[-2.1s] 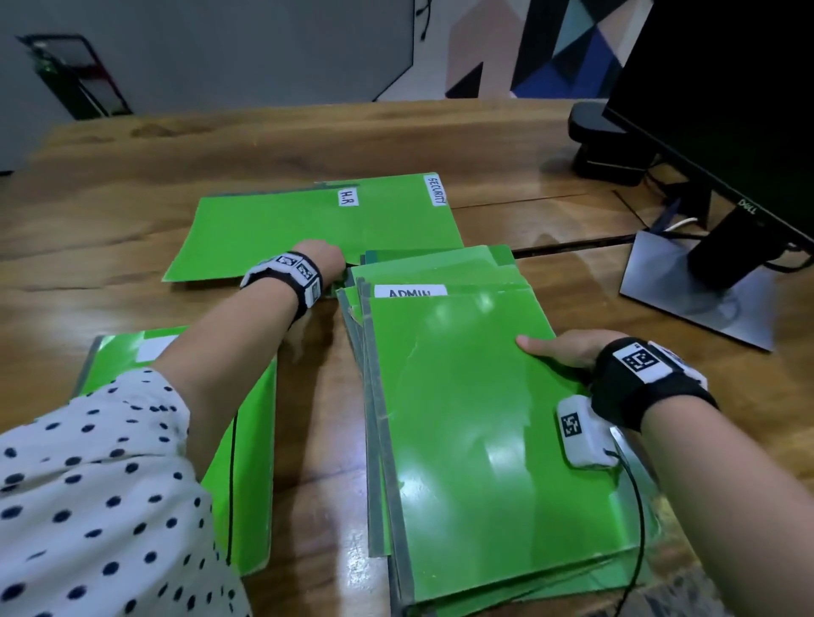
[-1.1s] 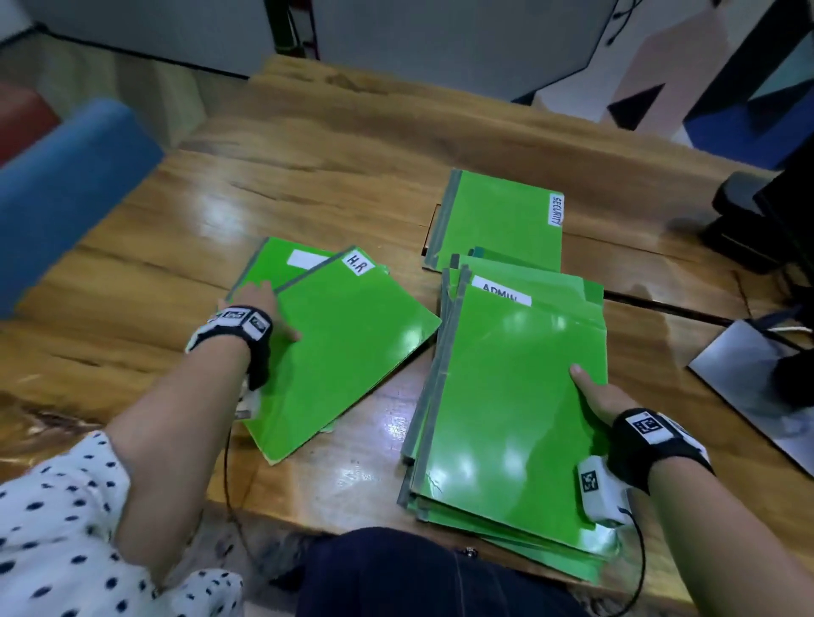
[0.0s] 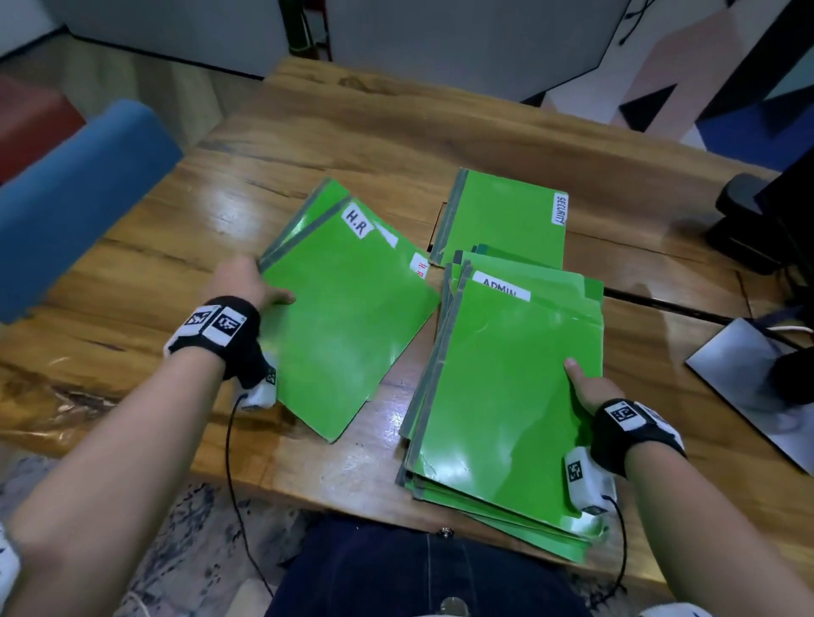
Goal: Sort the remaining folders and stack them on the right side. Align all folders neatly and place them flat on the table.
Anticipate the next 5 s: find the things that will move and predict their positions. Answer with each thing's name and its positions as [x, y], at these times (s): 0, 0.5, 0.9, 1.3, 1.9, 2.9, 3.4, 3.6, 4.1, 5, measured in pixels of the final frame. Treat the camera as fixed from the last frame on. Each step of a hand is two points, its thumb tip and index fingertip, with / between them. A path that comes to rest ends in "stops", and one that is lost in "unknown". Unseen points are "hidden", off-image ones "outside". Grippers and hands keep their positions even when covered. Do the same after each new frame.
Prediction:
green folder labeled H.R: [341, 318] [459, 212] [486, 370] [510, 391] [506, 397] [506, 392] [499, 457] [500, 459] hidden hidden
green folder with blank white label: [324, 210] [460, 303] [578, 383] hidden hidden hidden hidden hidden hidden hidden
green folder labeled SECURITY: [504, 223] [504, 223] [504, 223] [504, 223] [504, 223] [438, 127] [483, 323] [489, 328] [505, 402] [529, 267]
stack of green folders: [509, 394] [508, 407] [502, 409] [506, 404] [506, 397] [506, 398] [499, 408] [501, 408] [505, 392] [541, 203]
left hand: [300, 300]/[260, 289] [409, 187]/[367, 152] [421, 374]/[395, 346] [458, 402]/[441, 330] [444, 262]/[439, 262] [371, 161]/[370, 156] [400, 366]/[400, 359] [434, 349]/[395, 321] [439, 395]/[423, 350] [477, 242]/[411, 213]
right hand: [567, 358]/[589, 394] [568, 357]/[587, 392] [585, 341]/[582, 368] [552, 358]/[586, 387] [553, 362]/[575, 387] [561, 361]/[596, 385] [572, 346]/[586, 381] [571, 351]/[588, 382] [565, 350]/[578, 379] [593, 243]/[620, 262]

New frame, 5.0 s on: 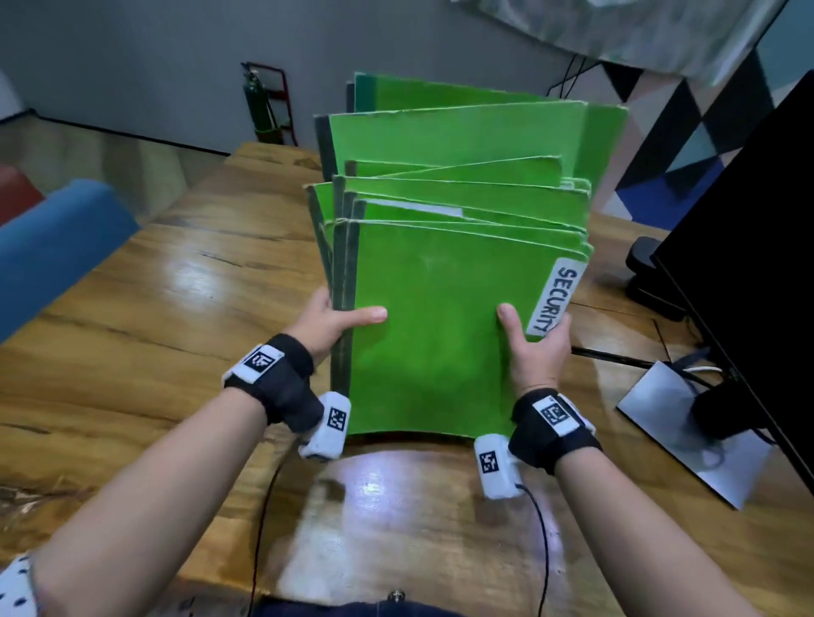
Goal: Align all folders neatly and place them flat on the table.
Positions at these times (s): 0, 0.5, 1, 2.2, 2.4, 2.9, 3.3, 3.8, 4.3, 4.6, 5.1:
green folder labeled SECURITY: [445, 331] [431, 342] [433, 339] [428, 337] [420, 336] [434, 337] [441, 334] [434, 331] [437, 334] [435, 333] [437, 340]
stack of green folders: [455, 274] [450, 282] [449, 287] [437, 293] [436, 293] [441, 289] [453, 285] [446, 284] [449, 284] [449, 286] [451, 291]
left hand: [396, 311]/[348, 283] [378, 212]/[371, 205] [360, 233]/[370, 208] [352, 229]/[378, 220] [354, 228]/[381, 217] [353, 231]/[379, 201] [347, 206]/[380, 209] [373, 233]/[361, 208] [329, 176]/[350, 191] [363, 228]/[371, 229] [364, 237]/[352, 219]
right hand: [501, 307]/[531, 321] [520, 301]/[532, 297] [547, 263]/[541, 248] [487, 203]/[509, 168] [361, 173]/[382, 120] [528, 155]/[540, 170] [575, 228]/[532, 236] [554, 243]/[535, 255] [570, 239]/[545, 243] [546, 260]/[528, 262] [519, 300]/[545, 290]

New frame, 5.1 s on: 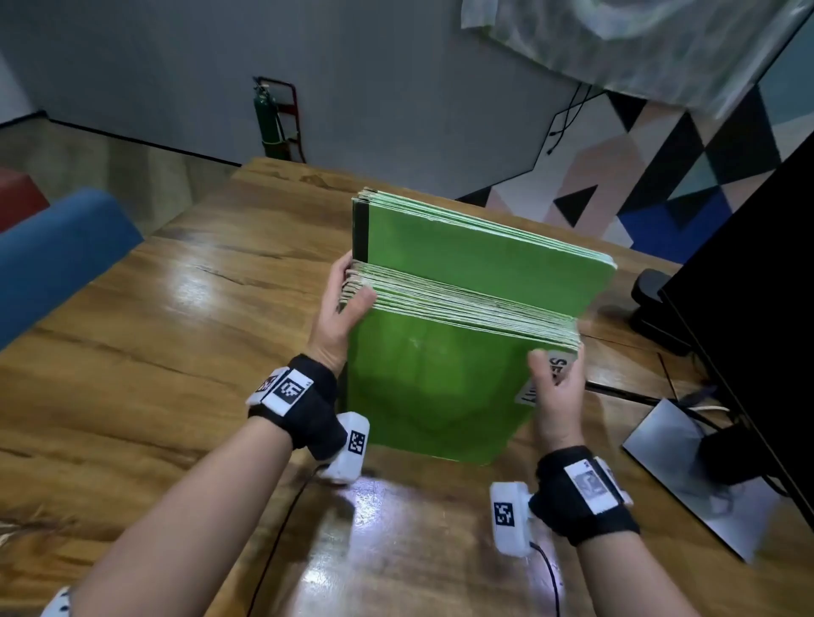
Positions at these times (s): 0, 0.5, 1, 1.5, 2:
green folder labeled SECURITY: [445, 384] [445, 378] [454, 358] [511, 412] [524, 410]
stack of green folders: [460, 331] [458, 325] [465, 324] [511, 409] [524, 408]
left hand: [374, 277]/[360, 251] [368, 417]/[361, 357] [385, 405]/[366, 356] [468, 420]/[430, 403] [486, 416]/[446, 401]
right hand: [532, 346]/[555, 330] [478, 428]/[498, 406] [492, 417]/[509, 398] [559, 458]/[559, 457] [576, 449]/[585, 453]

